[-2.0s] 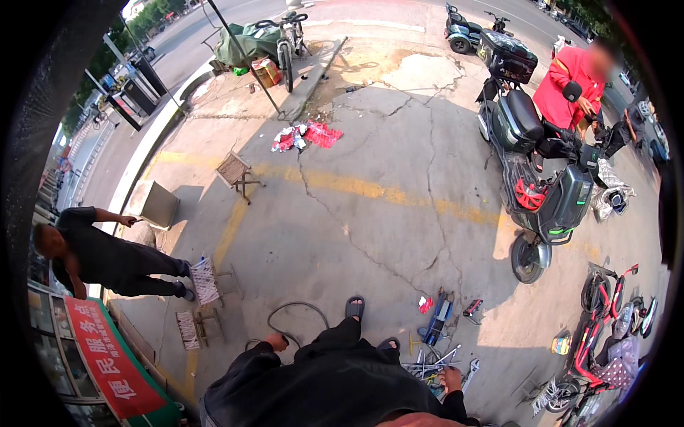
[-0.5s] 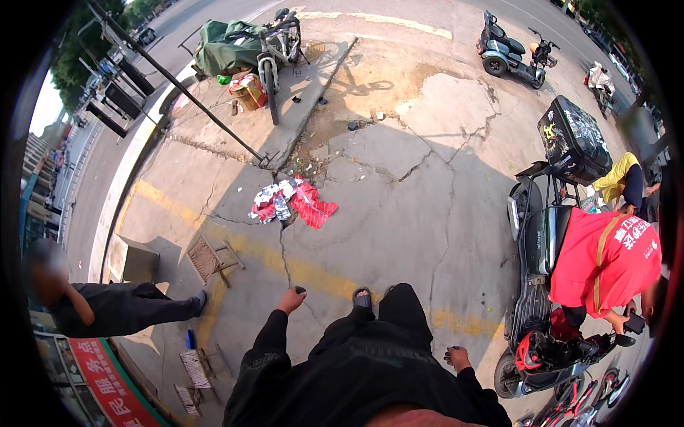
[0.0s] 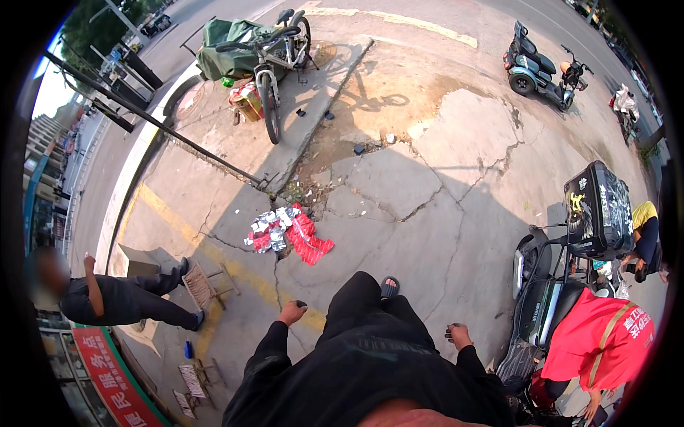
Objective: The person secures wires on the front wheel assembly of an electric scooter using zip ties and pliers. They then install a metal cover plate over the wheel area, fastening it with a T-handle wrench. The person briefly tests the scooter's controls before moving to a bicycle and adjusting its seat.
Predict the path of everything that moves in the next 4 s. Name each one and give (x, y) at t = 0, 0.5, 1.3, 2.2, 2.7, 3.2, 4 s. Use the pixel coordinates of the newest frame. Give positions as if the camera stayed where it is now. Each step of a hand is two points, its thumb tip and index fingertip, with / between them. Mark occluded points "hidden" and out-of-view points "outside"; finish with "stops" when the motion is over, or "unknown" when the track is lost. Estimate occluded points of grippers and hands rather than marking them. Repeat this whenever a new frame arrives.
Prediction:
left hand: (307, 307)/(306, 307) (319, 244)/(317, 247) (344, 157)/(342, 163) (331, 55)/(330, 59) (338, 56)/(336, 62) (334, 57)/(332, 62) (296, 28)/(289, 29)
right hand: (449, 326)/(447, 327) (460, 239)/(460, 242) (460, 125)/(461, 130) (425, 74)/(427, 79) (397, 38)/(400, 43) (396, 44)/(398, 47) (369, 34)/(371, 37)

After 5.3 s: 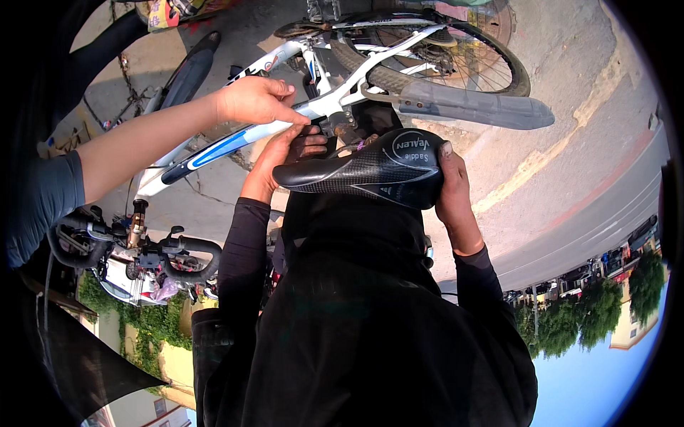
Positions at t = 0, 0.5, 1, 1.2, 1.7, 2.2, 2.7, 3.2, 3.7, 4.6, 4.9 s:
white and blue bicycle: (305, 101) (304, 93) (298, 101) (299, 100) (301, 100) (265, 113) (242, 104) (251, 87) (284, 101) (223, 112) (200, 128)
left hand: (304, 123)/(314, 122) (314, 109)/(321, 120) (318, 123)/(331, 131) (317, 123)/(330, 130) (315, 130)/(328, 135) (254, 188)/(244, 179) (211, 222)/(191, 235) (194, 208)/(190, 214) (229, 218)/(221, 217) (203, 222)/(192, 223) (191, 225)/(183, 227)
right hand: (443, 142)/(416, 142) (440, 149)/(417, 146) (443, 156)/(421, 150) (449, 155)/(421, 147) (472, 141)/(417, 147) (442, 174)/(428, 153) (446, 125)/(431, 110) (452, 111)/(435, 92) (503, 108)/(489, 89) (378, 87)/(379, 63) (275, 103)/(285, 82)

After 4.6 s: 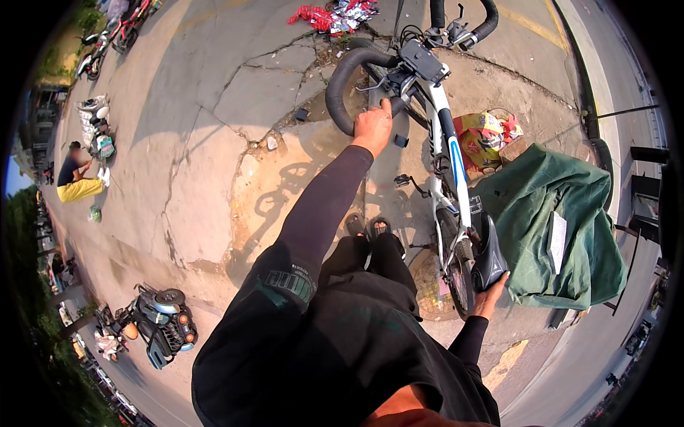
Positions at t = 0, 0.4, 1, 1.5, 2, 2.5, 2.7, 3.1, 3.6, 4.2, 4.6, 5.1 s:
white and blue bicycle: (449, 165) (425, 132) (350, 65) (297, 41) (243, 11) outside outside outside outside outside (181, 0) (174, 1)
left hand: (381, 118)/(380, 101) (359, 89)/(356, 76) (279, 49)/(273, 39) (193, 28)/(190, 18) (175, 11)/(176, 4) (160, 4)/outside (153, 5)/outside outside (142, 0)/outside (136, 7)/(136, 2) (137, 10)/(136, 5) (133, 12)/(132, 7)
right hand: (509, 271)/(497, 265) (506, 233)/(494, 228) (463, 128)/(455, 137) (380, 48)/(383, 62) (314, 2)/(310, 12) outside outside outside outside outside outside outside

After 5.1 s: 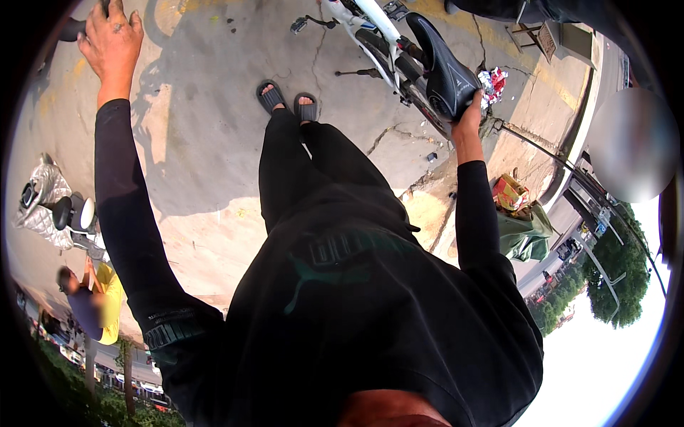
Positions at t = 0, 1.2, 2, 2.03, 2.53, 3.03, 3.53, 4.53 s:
white and blue bicycle: (363, 21) outside outside outside outside outside outside outside
left hand: (137, 3)/outside (226, 200)/(220, 195) (222, 239)/(219, 239) (215, 235)/(212, 235) (95, 168)/(96, 164) (79, 154)/(80, 153) (114, 84)/(118, 80) (360, 11)/outside
right hand: (480, 89)/(466, 89) (339, 171)/(345, 170) (301, 143)/(309, 145) (302, 144)/(310, 145) (254, 84)/(261, 92) (220, 118)/(224, 125) (191, 208)/(189, 210) (248, 161)/(241, 142)

